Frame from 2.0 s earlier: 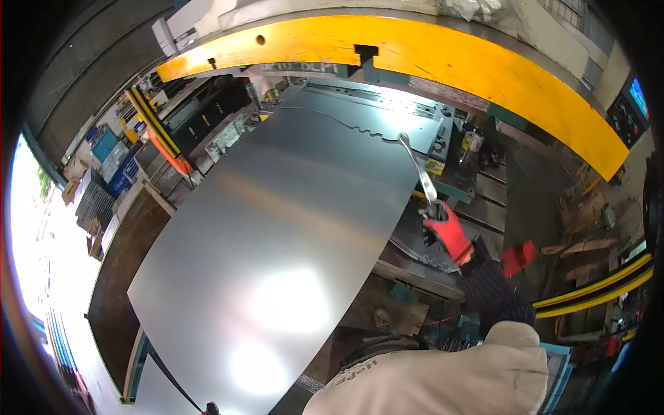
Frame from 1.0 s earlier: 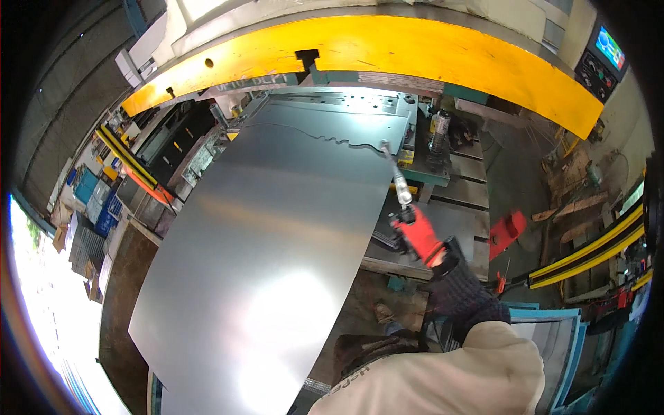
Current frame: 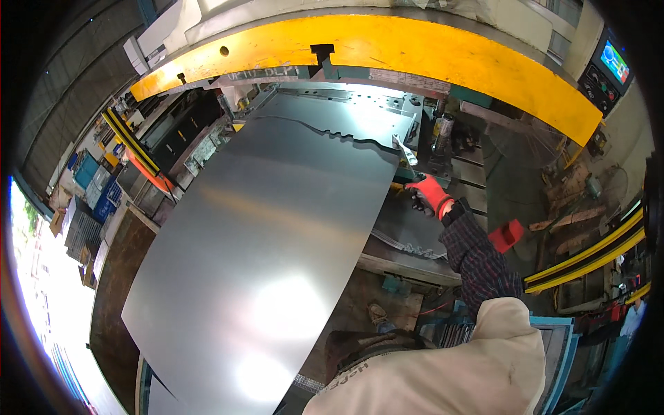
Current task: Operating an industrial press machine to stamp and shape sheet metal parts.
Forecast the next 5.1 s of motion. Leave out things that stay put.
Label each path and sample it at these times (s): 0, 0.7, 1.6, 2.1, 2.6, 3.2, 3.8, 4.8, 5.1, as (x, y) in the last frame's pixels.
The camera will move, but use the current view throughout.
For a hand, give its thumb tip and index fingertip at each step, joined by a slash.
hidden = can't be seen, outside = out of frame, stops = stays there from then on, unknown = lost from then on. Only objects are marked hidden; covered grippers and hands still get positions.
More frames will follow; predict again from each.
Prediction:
large steel sheet: (259, 249) (256, 251) (254, 255) (252, 252) (243, 253) (253, 249) (256, 250) (259, 238) (256, 237)
long metal gripping pliers: (411, 161) (387, 194) (398, 272) (385, 261) stops
notched stamped metal blank: (337, 117) (328, 134) (337, 168) (340, 170) (346, 173) (444, 217) (496, 289) (417, 225) (425, 227)
left hand: outside (207, 413)/(210, 409) outside/(207, 411) outside/(206, 411) outside/(212, 413) (208, 414)/(210, 407) outside/(207, 409) outside outside
right hand: (406, 186)/(412, 182) (393, 231)/(397, 223) (410, 297)/(407, 287) (392, 263)/(397, 258) (421, 212)/(415, 202) (505, 291)/(500, 281) (545, 346)/(541, 334) (461, 226)/(469, 224) (433, 238)/(430, 237)

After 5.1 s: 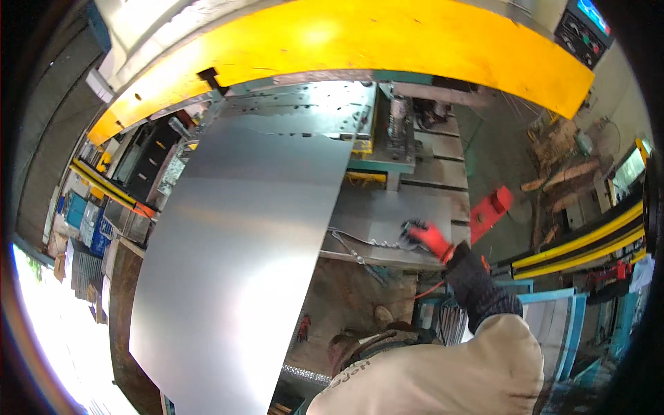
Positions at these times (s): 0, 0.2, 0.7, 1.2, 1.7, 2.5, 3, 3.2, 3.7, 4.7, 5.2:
large steel sheet: (233, 249) (231, 257) (226, 269) (235, 250) (238, 241) (241, 242) (236, 259) (239, 250) (234, 243) (230, 252) (226, 258)
left hand: outside outside outside (238, 402)/(243, 396) (239, 383)/(241, 372) (239, 370)/(244, 361) (233, 367)/(239, 357) (240, 368)/(245, 359) (233, 368)/(242, 358) (237, 362)/(241, 349) (218, 391)/(226, 387)
right hand: (407, 229)/(404, 227) (348, 263)/(340, 259) (316, 210)/(308, 206) (343, 219)/(337, 215) (332, 276)/(332, 270) (328, 263)/(324, 258) (333, 255)/(328, 254) (333, 260)/(333, 254) (329, 261)/(332, 257) (333, 224)/(325, 223) (306, 275)/(299, 266)

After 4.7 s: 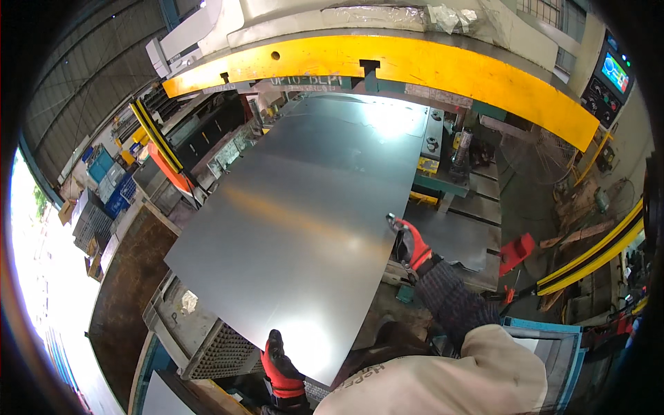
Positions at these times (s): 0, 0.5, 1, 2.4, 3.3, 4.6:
large steel sheet: (301, 228) (287, 237) (291, 239) (297, 243) (285, 245) (284, 243)
long metal gripping pliers: (406, 261) (406, 261) (406, 261) (408, 258) (434, 191) (397, 267)
notched stamped metal blank: (358, 114) (358, 114) (358, 114) (358, 114) (362, 129) (367, 173)
left hand: (270, 342)/(275, 331) (226, 375)/(236, 372) (237, 382)/(232, 377) (233, 382)/(226, 393) (235, 380)/(231, 378) (231, 378)/(235, 373)
right hand: (398, 224)/(391, 222) (365, 265)/(360, 257) (423, 184)/(421, 191) (417, 292)/(414, 289) (447, 230)/(447, 227) (420, 254)/(420, 248)

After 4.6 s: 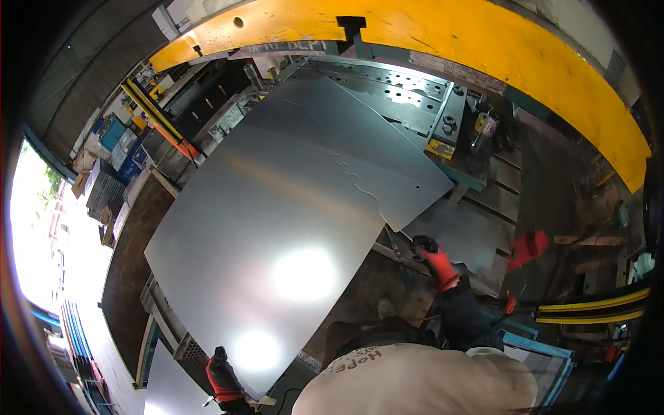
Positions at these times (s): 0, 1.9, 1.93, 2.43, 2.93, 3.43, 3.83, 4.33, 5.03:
large steel sheet: (275, 223) (279, 220) (283, 219) (272, 218) (274, 218) (284, 215) (315, 179) (316, 174) (309, 174)
notched stamped metal blank: (368, 150) (460, 258) (461, 253) (426, 224) (449, 232) stops
left hand: (217, 358)/(221, 352) (209, 342)/(214, 336) (210, 341)/(216, 335) (208, 349)/(213, 344) (213, 356)/(218, 345) (223, 344)/(235, 331) (277, 290)/(282, 286) (289, 284)/(294, 274) (298, 276)/(298, 265)
right hand: (419, 249)/(420, 242) (495, 295)/(489, 290) (493, 289)/(488, 285) (479, 240)/(495, 236) (383, 261)/(369, 258) (382, 212)/(377, 205) (412, 190)/(408, 181) (411, 180)/(412, 186) (381, 254)/(379, 250)

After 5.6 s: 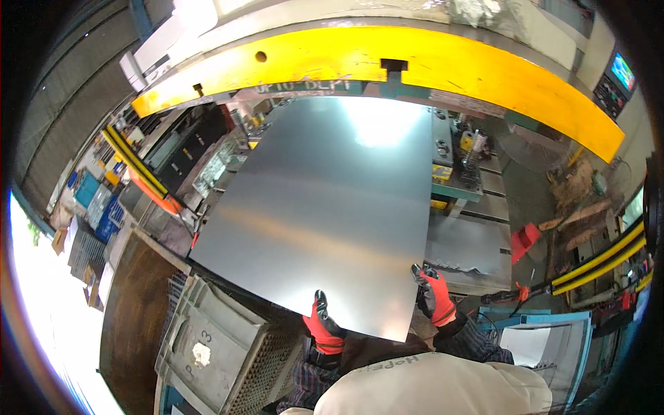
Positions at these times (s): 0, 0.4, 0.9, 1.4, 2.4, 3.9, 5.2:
large steel sheet: (327, 213) (323, 212) (336, 206) (337, 207) (332, 208) (327, 211) (349, 202)
orange air blow gun: (522, 292) (522, 292) (522, 292) (522, 296) (507, 316) (449, 174) (526, 290)
left hand: (319, 302)/(320, 294) (315, 304)/(318, 295) (310, 297)/(320, 290) (296, 300)/(306, 294) (306, 293)/(308, 286) (317, 296)/(318, 289) (304, 294)/(312, 287)
right hand: (419, 270)/(416, 271) (411, 290)/(418, 298) (454, 292)/(456, 293) (518, 297)/(518, 287) (515, 316)/(507, 304) (449, 192)/(462, 180) (511, 296)/(520, 288)

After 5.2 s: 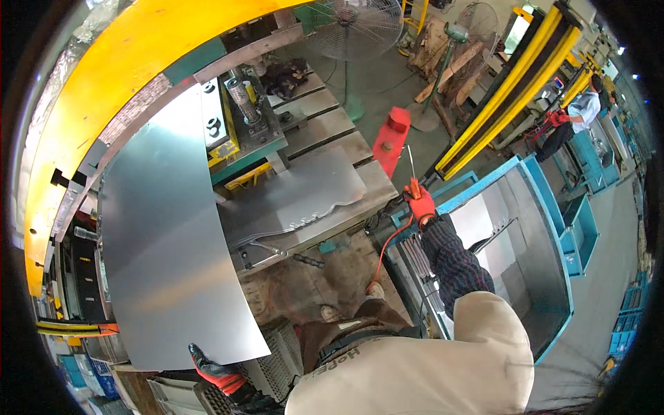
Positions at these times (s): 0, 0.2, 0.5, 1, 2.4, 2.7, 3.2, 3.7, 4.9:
large steel sheet: (166, 249) (169, 245) (166, 252) (172, 245) (163, 279) (164, 281) (160, 272) (172, 283) (165, 280)
long metal gripping pliers: (283, 254) (283, 254) (283, 254) (283, 254) (283, 254) (283, 254) (283, 254) (283, 254) (257, 177)
left hand: (192, 349)/(197, 336) (193, 351)/(197, 337) (192, 358)/(195, 345) (198, 343)/(203, 332) (209, 337)/(207, 332) (210, 341)/(206, 335) (207, 339)/(207, 329) (211, 359)/(216, 351) (211, 361)/(213, 351)
right hand: (406, 198)/(411, 183) (406, 191)/(415, 183) (405, 200)/(410, 200) (392, 251)/(393, 249) (358, 275)/(358, 274) (345, 275)/(343, 273) (241, 234)/(233, 236) (277, 266)/(275, 260) (291, 182)/(292, 182)

